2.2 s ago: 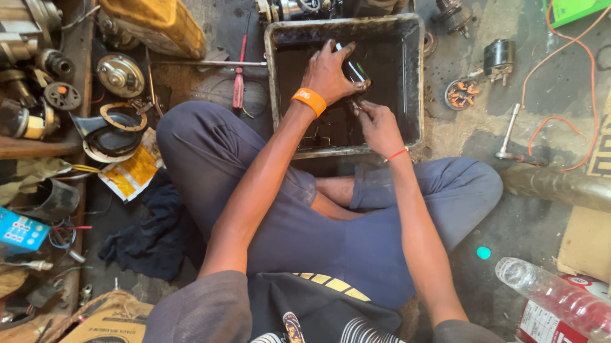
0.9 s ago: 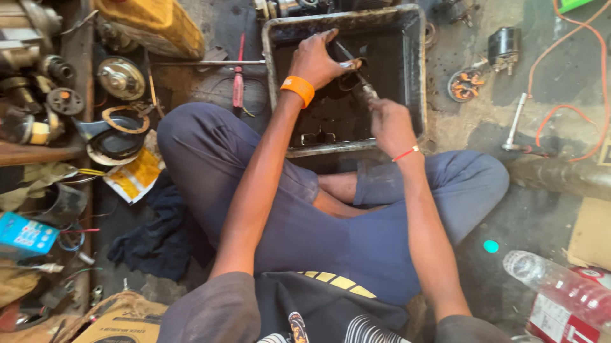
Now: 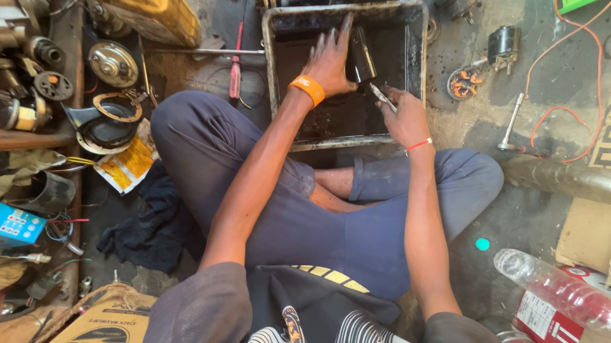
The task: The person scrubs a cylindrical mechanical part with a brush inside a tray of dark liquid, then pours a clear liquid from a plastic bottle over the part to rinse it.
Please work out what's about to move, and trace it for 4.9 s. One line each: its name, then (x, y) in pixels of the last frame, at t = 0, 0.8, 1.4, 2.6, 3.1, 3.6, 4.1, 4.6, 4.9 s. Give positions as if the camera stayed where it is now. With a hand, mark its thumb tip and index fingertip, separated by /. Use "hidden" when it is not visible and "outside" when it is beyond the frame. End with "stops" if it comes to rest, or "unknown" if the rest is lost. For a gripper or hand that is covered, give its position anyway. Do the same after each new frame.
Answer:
black cylindrical metal housing: (361, 55) (353, 50) (352, 52) (351, 57) (348, 57) (349, 61) (341, 58) (347, 65) (349, 63)
small cleaning brush: (381, 96) (373, 98) (370, 94) (360, 96) (362, 95) (365, 90) (359, 95) (353, 99) (360, 96)
left hand: (355, 90)/(349, 16) (355, 66)/(339, 17) (357, 55)/(336, 22) (361, 70)/(349, 30) (361, 71)/(348, 34) (358, 73)/(349, 41) (355, 61)/(336, 33) (356, 75)/(343, 43) (359, 75)/(344, 40)
right hand: (381, 101)/(384, 87) (391, 109)/(388, 111) (379, 106)/(376, 102) (365, 100)/(363, 98) (360, 101)/(359, 99) (360, 97)/(356, 94) (361, 104)/(359, 99) (360, 103)/(356, 95) (365, 97)/(364, 89)

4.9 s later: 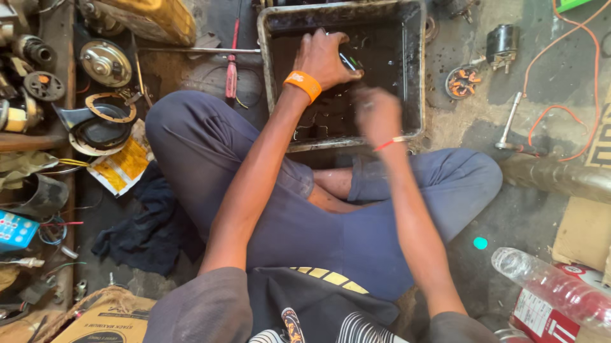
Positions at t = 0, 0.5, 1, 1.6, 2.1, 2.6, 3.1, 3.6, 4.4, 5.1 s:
black cylindrical metal housing: (348, 61) (348, 63) (351, 56) (351, 49) (350, 45) (353, 46) (351, 51) stops
left hand: (358, 74)/(343, 37) (359, 86)/(344, 40) (347, 88)/(339, 11) (349, 80)/(338, 12) (352, 63)/(334, 14) (355, 69)/(325, 8) (354, 77)/(331, 13) (355, 77)/(331, 13) (355, 78)/(337, 15) (356, 74)/(338, 18)
right hand: (364, 96)/(363, 88) (357, 101)/(355, 95) (363, 99)/(361, 88) (376, 108)/(373, 94) (360, 109)/(361, 95) (369, 94)/(364, 83) (360, 97)/(357, 87) (360, 101)/(356, 97) (355, 98)/(351, 99) (359, 100)/(355, 95)

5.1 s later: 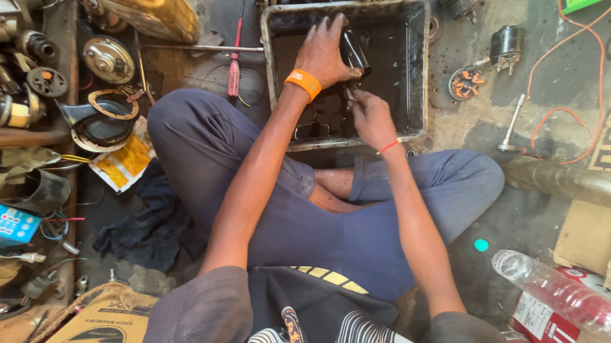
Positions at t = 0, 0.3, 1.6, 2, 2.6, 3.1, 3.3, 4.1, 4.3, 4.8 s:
black cylindrical metal housing: (353, 54) (351, 51) (347, 46) (348, 50) (355, 60) (362, 60) (358, 65) (364, 69) (362, 65) (358, 66)
small cleaning brush: (350, 96) (367, 93) (381, 86) (365, 95) (370, 99) (382, 98) (369, 97) (364, 98) (360, 97) (354, 98)
left hand: (360, 73)/(342, 17) (360, 66)/(338, 20) (362, 59)/(330, 15) (361, 58)/(331, 19) (373, 65)/(346, 15) (361, 94)/(353, 18) (356, 88)/(352, 17) (367, 82)/(362, 38) (363, 81)/(360, 38) (361, 77)/(356, 33)
right hand: (363, 100)/(359, 94) (370, 100)/(366, 96) (390, 101)/(389, 91) (377, 108)/(371, 99) (377, 108)/(375, 97) (383, 98)/(382, 86) (373, 102)/(372, 91) (366, 100)/(362, 93) (368, 104)/(366, 96) (365, 105)/(365, 98)

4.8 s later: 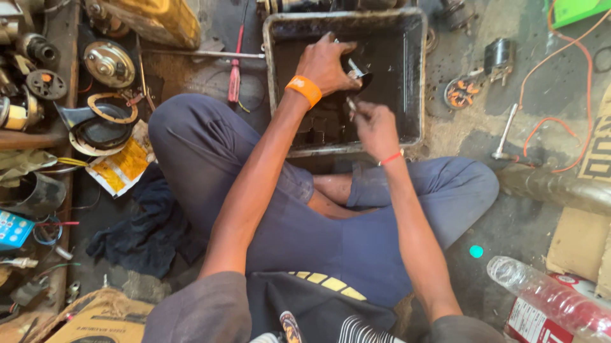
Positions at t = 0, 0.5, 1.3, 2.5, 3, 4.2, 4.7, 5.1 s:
black cylindrical metal housing: (355, 73) (354, 74) (357, 76) (353, 78) (355, 80) (356, 81) (351, 85) (354, 69)
small cleaning brush: (351, 105) (356, 106) (363, 99) (357, 108) (356, 109) (374, 111) (359, 111) (368, 99)
left hand: (358, 84)/(353, 41) (358, 86)/(354, 47) (359, 89)/(356, 50) (357, 85)/(349, 56) (357, 88)/(353, 57) (361, 87)/(355, 60) (356, 97)/(346, 70) (340, 106)/(340, 33)
right hand: (362, 111)/(362, 104) (361, 110)/(360, 105) (362, 106)/(359, 103) (364, 120)/(362, 114) (361, 115)/(357, 104) (375, 120)/(370, 106) (360, 113)/(359, 108) (369, 105)/(367, 96)

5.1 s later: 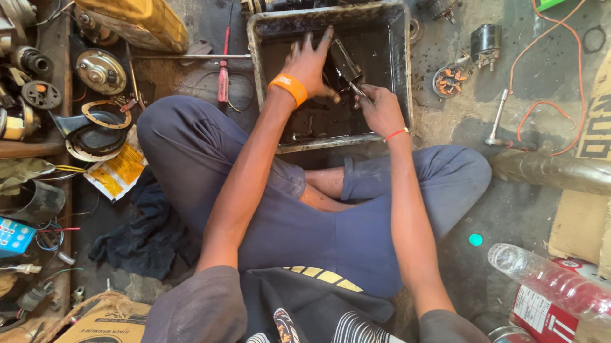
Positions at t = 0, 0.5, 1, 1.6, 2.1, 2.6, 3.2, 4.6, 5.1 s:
black cylindrical metal housing: (342, 63) (347, 62) (344, 55) (343, 57) (332, 70) (331, 58) (318, 42) (335, 57) (333, 57)
small cleaning brush: (358, 91) (355, 95) (352, 90) (353, 83) (347, 100) (371, 94) (357, 105) (342, 97) (339, 101)
left hand: (331, 100)/(327, 28) (348, 89)/(342, 21) (341, 81)/(337, 17) (340, 79)/(339, 23) (332, 88)/(338, 33) (324, 87)/(321, 41) (346, 82)/(322, 18) (332, 67)/(330, 20) (330, 65)/(331, 27)
right hand: (359, 97)/(356, 89) (354, 99)/(351, 90) (360, 99)/(358, 92) (360, 93)/(359, 93) (352, 109)/(348, 98) (384, 107)/(376, 100) (360, 111)/(360, 100) (351, 111)/(347, 105) (345, 110)/(344, 109)

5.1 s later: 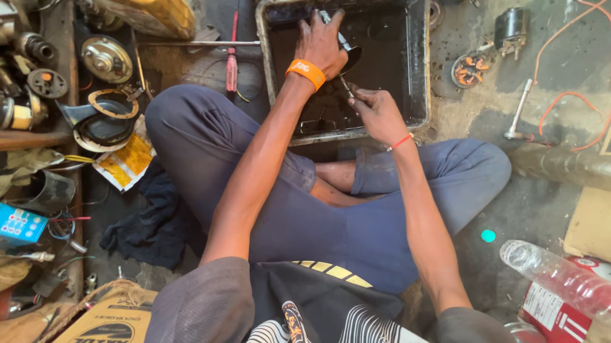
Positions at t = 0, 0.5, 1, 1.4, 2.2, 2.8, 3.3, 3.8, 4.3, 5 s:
black cylindrical metal housing: (341, 42) (341, 40) (337, 39) (337, 38) (330, 35) (350, 34) stops
small cleaning brush: (347, 90) (345, 87) (353, 76) (365, 73) (358, 92) (360, 80) (354, 83) (357, 83) (359, 80) (358, 75)
left hand: (338, 51)/(338, 9) (337, 46)/(332, 5) (339, 42)/(331, 1) (339, 46)/(332, 15) (336, 53)/(326, 10) (348, 68)/outside (346, 60)/outside (351, 58)/(348, 1) (353, 53)/(348, 6) (356, 44)/(348, 3)
right hand: (354, 99)/(354, 98) (354, 98)/(352, 92) (361, 94)/(356, 88) (371, 89)/(367, 86) (359, 100)/(358, 91) (367, 91)/(367, 91) (362, 94)/(355, 90) (364, 96)/(359, 87) (366, 90)/(365, 90) (361, 91)/(356, 80)

